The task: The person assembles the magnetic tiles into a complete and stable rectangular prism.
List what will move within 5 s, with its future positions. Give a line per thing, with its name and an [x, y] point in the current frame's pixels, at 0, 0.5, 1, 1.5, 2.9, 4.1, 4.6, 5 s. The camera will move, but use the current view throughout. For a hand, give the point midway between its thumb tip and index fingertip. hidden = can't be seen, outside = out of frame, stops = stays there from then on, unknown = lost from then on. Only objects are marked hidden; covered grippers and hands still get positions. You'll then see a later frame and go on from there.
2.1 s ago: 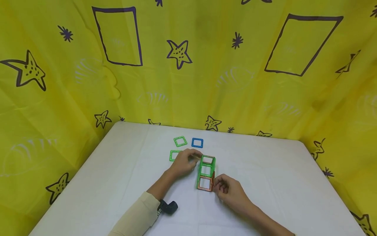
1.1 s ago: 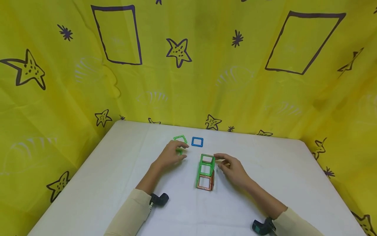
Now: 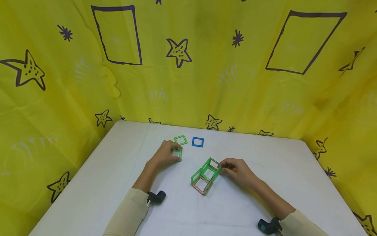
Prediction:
green and orange magnetic tile box: [206, 176] [206, 175] [207, 168] [208, 161] stops
green square magnetic tile: [176, 154] [176, 154] [176, 154] [177, 154] [181, 152] [192, 157] stops
left hand: [184, 155] [184, 155] [184, 155] [184, 156] [186, 152] [196, 156] [197, 157] [198, 160]
right hand: [224, 169] [224, 171] [225, 170] [225, 167] [224, 159] stops

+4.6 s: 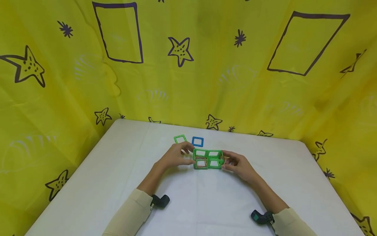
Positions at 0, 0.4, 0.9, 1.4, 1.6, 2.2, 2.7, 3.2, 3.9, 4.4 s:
left hand: [197, 157] [198, 160] [199, 161] [199, 163] [199, 162] [199, 161] [194, 157] [186, 144] [180, 143] [181, 141]

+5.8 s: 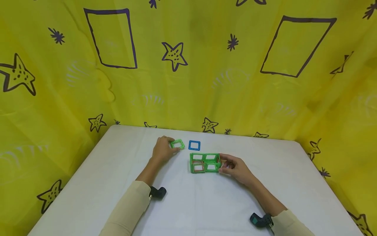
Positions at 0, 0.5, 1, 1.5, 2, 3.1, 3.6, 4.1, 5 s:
light green square magnetic tile: [177, 145] [183, 144] [190, 145] [195, 152] [197, 155] stops
left hand: [179, 145] [185, 145] [192, 148] [196, 154] [199, 156] [200, 159] [200, 153] [194, 144] [187, 142]

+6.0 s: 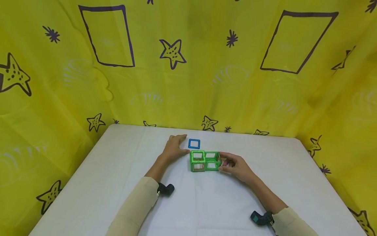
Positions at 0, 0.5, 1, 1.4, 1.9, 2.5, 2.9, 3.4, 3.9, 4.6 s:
blue square magnetic tile: [194, 144] [194, 144] [194, 144] [193, 143] [193, 141] [199, 140] [204, 142] [211, 150] [214, 155] [213, 157]
left hand: [191, 143] [193, 142] [194, 143] [193, 143] [193, 141] [197, 141] [203, 143] [209, 150] [213, 155] [212, 157]

